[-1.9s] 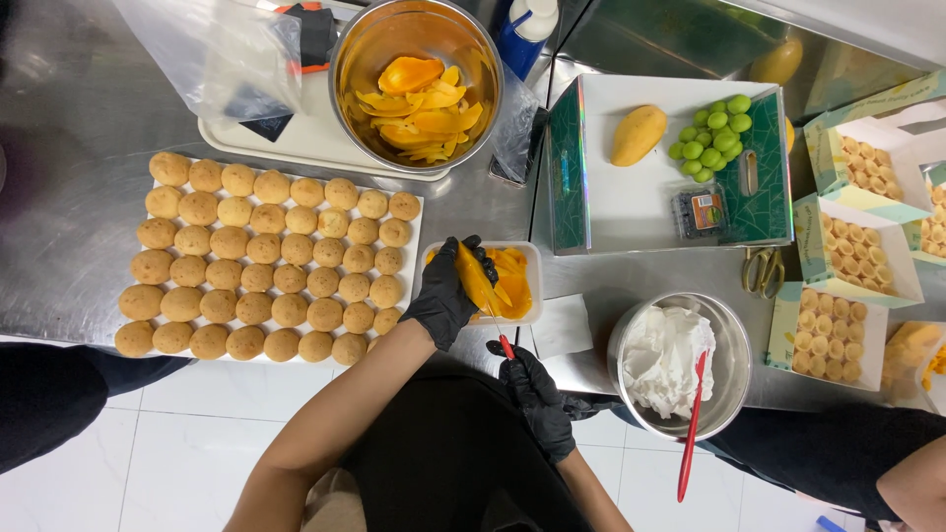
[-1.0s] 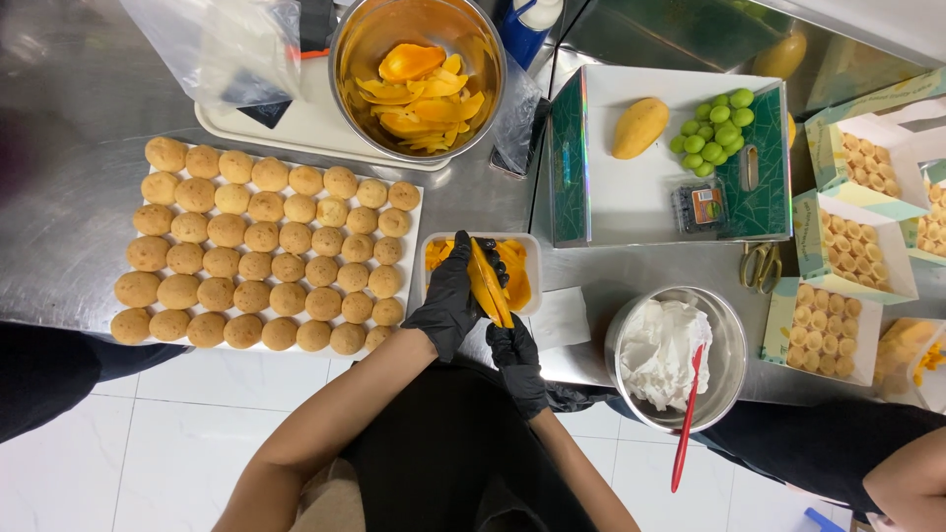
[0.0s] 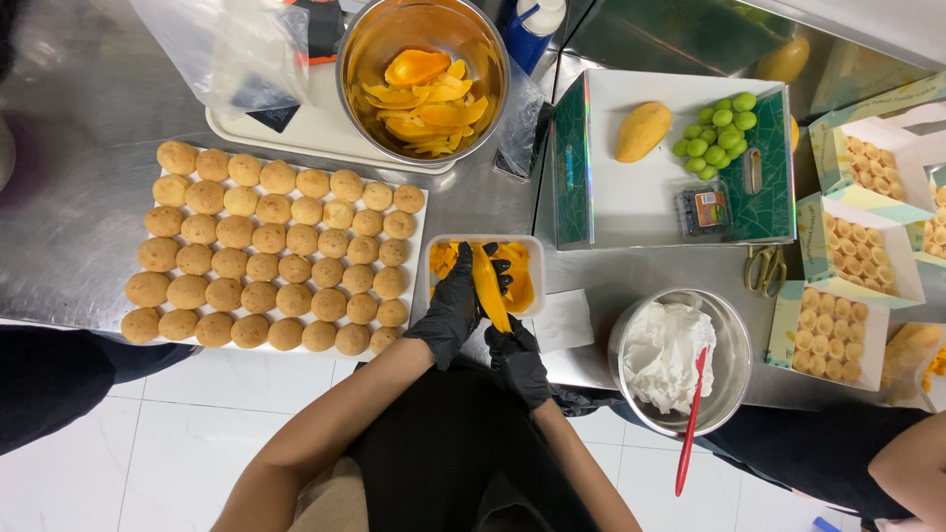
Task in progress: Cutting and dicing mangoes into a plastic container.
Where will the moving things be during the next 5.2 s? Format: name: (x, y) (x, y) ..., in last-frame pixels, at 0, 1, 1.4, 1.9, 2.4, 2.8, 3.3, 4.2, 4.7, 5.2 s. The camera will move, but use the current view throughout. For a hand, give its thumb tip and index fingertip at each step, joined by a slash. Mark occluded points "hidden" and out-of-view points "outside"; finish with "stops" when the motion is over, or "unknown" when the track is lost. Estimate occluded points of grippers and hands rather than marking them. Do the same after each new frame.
small red-handled knife: hidden (510, 333) (527, 306) (521, 302) (519, 297) (528, 296) (513, 296) (491, 302) stops
wide peeled mango piece: (488, 287) (470, 271) (460, 280) (466, 285) (471, 282) (479, 278) (476, 286) (445, 293) (452, 291) (461, 292)
left hand: (462, 247)/(493, 251) (482, 254)/(493, 242) (463, 254)/(482, 258) (470, 265)/(483, 266) (484, 262)/(500, 264) (493, 259)/(510, 260) (478, 269)/(489, 265) (455, 272)/(467, 273) (454, 263)/(472, 269) (477, 274)/(491, 280)
right hand: (511, 323)/(495, 333) (526, 361)/(514, 355) (537, 335)/(532, 320) (515, 320)/(516, 314) (531, 321)/(526, 305) (542, 323)/(537, 301) (522, 314)/(516, 298) (507, 318)/(497, 310) (507, 321)/(501, 312) (499, 314)/(495, 301)

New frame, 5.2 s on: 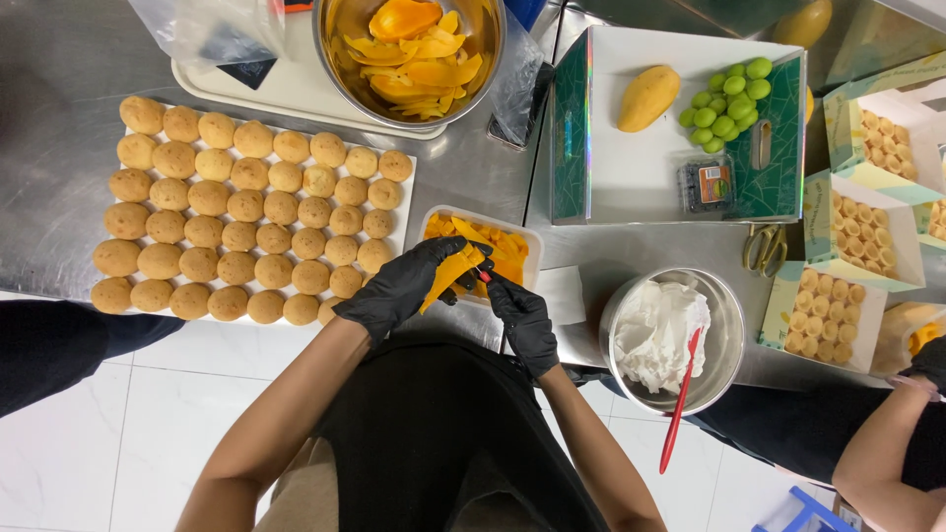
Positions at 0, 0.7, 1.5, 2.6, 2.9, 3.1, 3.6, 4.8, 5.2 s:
small red-handled knife: (482, 275) (470, 284) (481, 278) (465, 286) (466, 284) (465, 282) (470, 274) (463, 285) (470, 276)
wide peeled mango piece: (449, 272) (432, 267) (444, 265) (424, 268) (430, 269) (435, 270) (438, 270) (436, 265) (441, 262)
left hand: (467, 253)/(482, 259) (421, 207)/(463, 242) (431, 209)/(473, 235) (397, 202)/(454, 240) (406, 204)/(466, 241) (404, 204)/(472, 237) (395, 207)/(467, 228) (389, 194)/(480, 230) (388, 198)/(475, 212)
right hand: (491, 293)/(486, 279) (485, 302)/(476, 304) (494, 298)/(489, 290) (480, 305)/(474, 308) (479, 303)/(474, 304) (479, 304)/(475, 293) (477, 292)/(482, 265) (475, 303)/(475, 289) (474, 293)/(476, 271)

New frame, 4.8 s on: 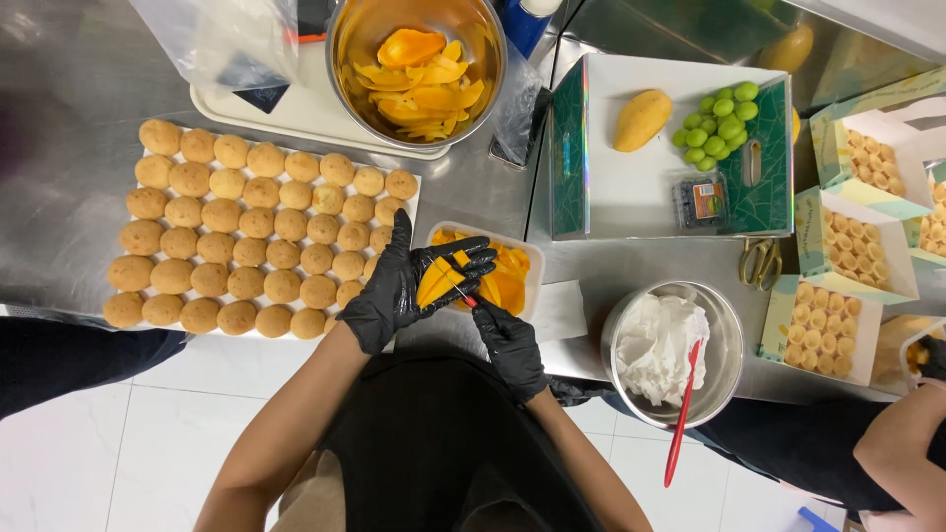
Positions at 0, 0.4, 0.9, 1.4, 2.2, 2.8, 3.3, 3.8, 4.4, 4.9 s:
small red-handled knife: (466, 299) (473, 289) (469, 297) (471, 293) (476, 306) (480, 309) (484, 295) (529, 298) stops
wide peeled mango piece: (440, 278) (445, 274) (446, 265) (454, 266) (461, 266) (466, 271) (449, 267) hidden hidden hidden
left hand: (397, 209)/(483, 244) (395, 212)/(479, 227) (403, 204)/(480, 224) (412, 204)/(494, 230) (421, 205)/(498, 223) (417, 210)/(499, 226) (428, 223)/(466, 231) (487, 275)/(499, 258) (491, 282)/(494, 263) (491, 260)/(501, 256)
right hand: (478, 316)/(477, 303) (477, 306)/(479, 285) (487, 321)/(481, 309) (485, 318)/(484, 302) (495, 330)/(489, 315) (492, 332)/(491, 317) (500, 314)/(490, 312) (539, 324)/(532, 316) (544, 319)/(536, 309) (544, 315)/(533, 310)

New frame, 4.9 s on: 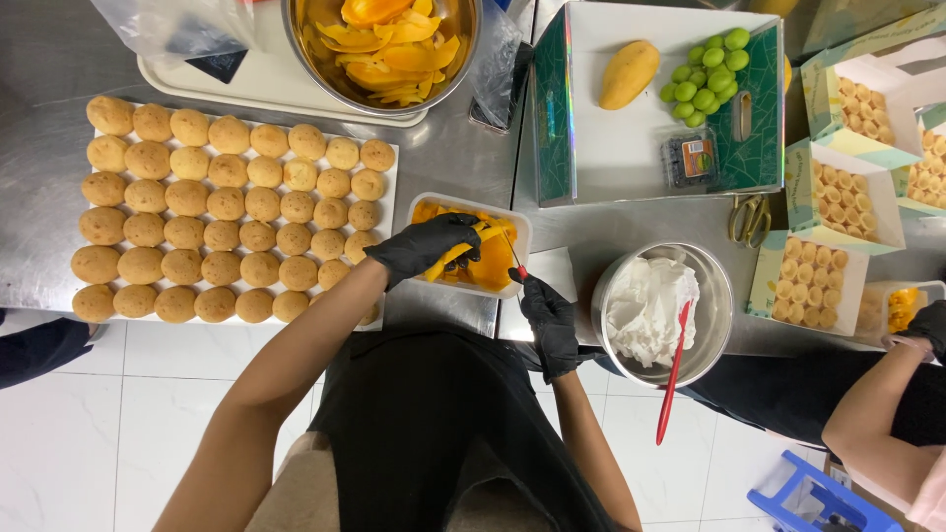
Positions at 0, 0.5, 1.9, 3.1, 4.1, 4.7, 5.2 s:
small red-handled knife: (519, 266) (511, 266) (468, 271) (477, 267) (470, 278) stops
thin mango strip: (464, 247) (472, 249) (429, 261) (428, 262) (423, 255) (425, 265) (425, 249)
thin mango strip: (432, 273) (433, 292) (403, 308) (401, 309) (395, 299) (399, 302) (402, 289)
left hand: (473, 233)/(484, 228) (471, 235)/(483, 237) (430, 248)/(440, 251) (426, 257)/(437, 263) (423, 249)/(434, 256) (429, 253)/(439, 259) (420, 253)/(425, 249)
right hand: (531, 287)/(520, 282) (520, 289)/(517, 269) (477, 291)/(476, 274) (483, 288)/(487, 261) (484, 298)/(482, 281) (472, 291)/(475, 268) (482, 299)/(479, 281)

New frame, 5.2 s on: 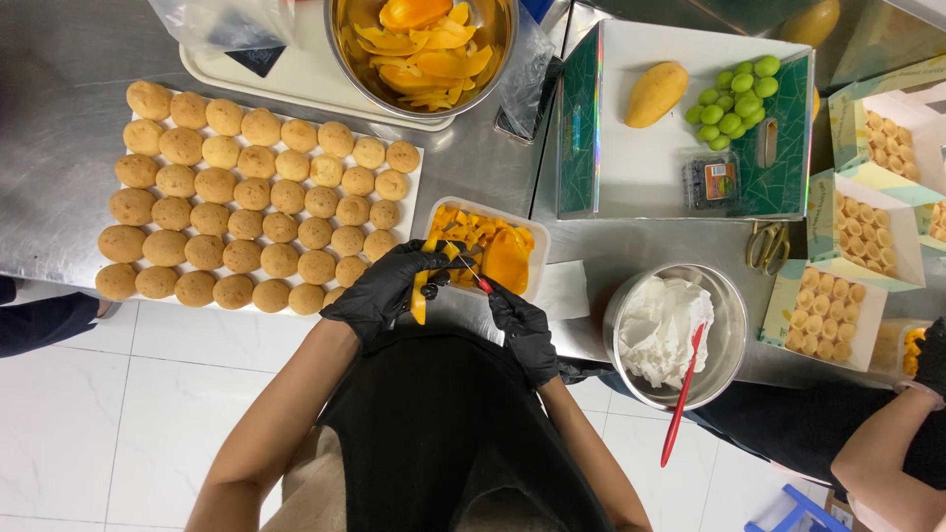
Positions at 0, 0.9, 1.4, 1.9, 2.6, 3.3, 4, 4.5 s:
small red-handled knife: (480, 281) (484, 274) (485, 276) (491, 275) (489, 271) (492, 272) stops
thin mango strip: (445, 254) (460, 255) (458, 249) (465, 243) (467, 247) hidden hidden hidden
thin mango strip: (420, 293) (428, 288) (424, 280) (435, 276) (435, 282) (431, 282) (430, 269) (446, 255)
left hand: (441, 258)/(445, 254) (453, 256)/(463, 250) (443, 250)/(457, 233) (446, 245)/(462, 231) (451, 243)/(470, 234) (444, 243)/(459, 226) (433, 234)/(460, 241) (445, 231)/(465, 231)
right hand: (498, 306)/(495, 287) (488, 293)/(494, 267) (500, 302)/(496, 286) (503, 297)/(500, 282) (498, 295)/(498, 277) (507, 293)/(498, 288) (513, 292)/(505, 287) (513, 292)/(507, 282)

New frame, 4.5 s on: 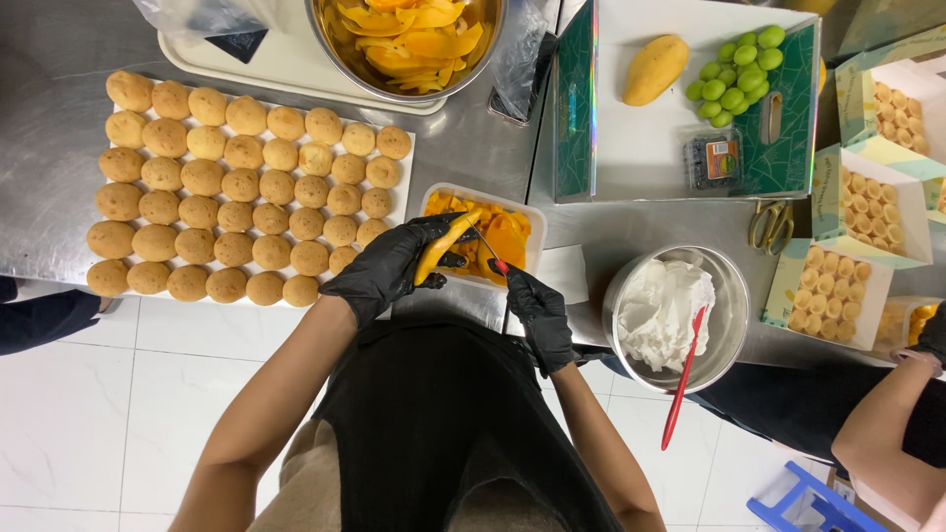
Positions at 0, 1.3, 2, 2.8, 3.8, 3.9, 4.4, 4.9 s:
small red-handled knife: (497, 262) (488, 266) (483, 264) stops
left hand: (440, 220)/(461, 220) (445, 227)/(461, 240) (436, 229)/(453, 223) (431, 234)/(450, 221) (433, 232)/(446, 214) (434, 230)/(448, 213) (449, 239)/(463, 219) (439, 237)/(454, 211)
right hand: (512, 282)/(505, 272) (501, 287)/(499, 274) (499, 288)/(496, 274) (495, 288)/(493, 273) (492, 285)/(488, 272) (492, 284)/(488, 272) (488, 283)/(489, 271) (496, 287)/(492, 270)

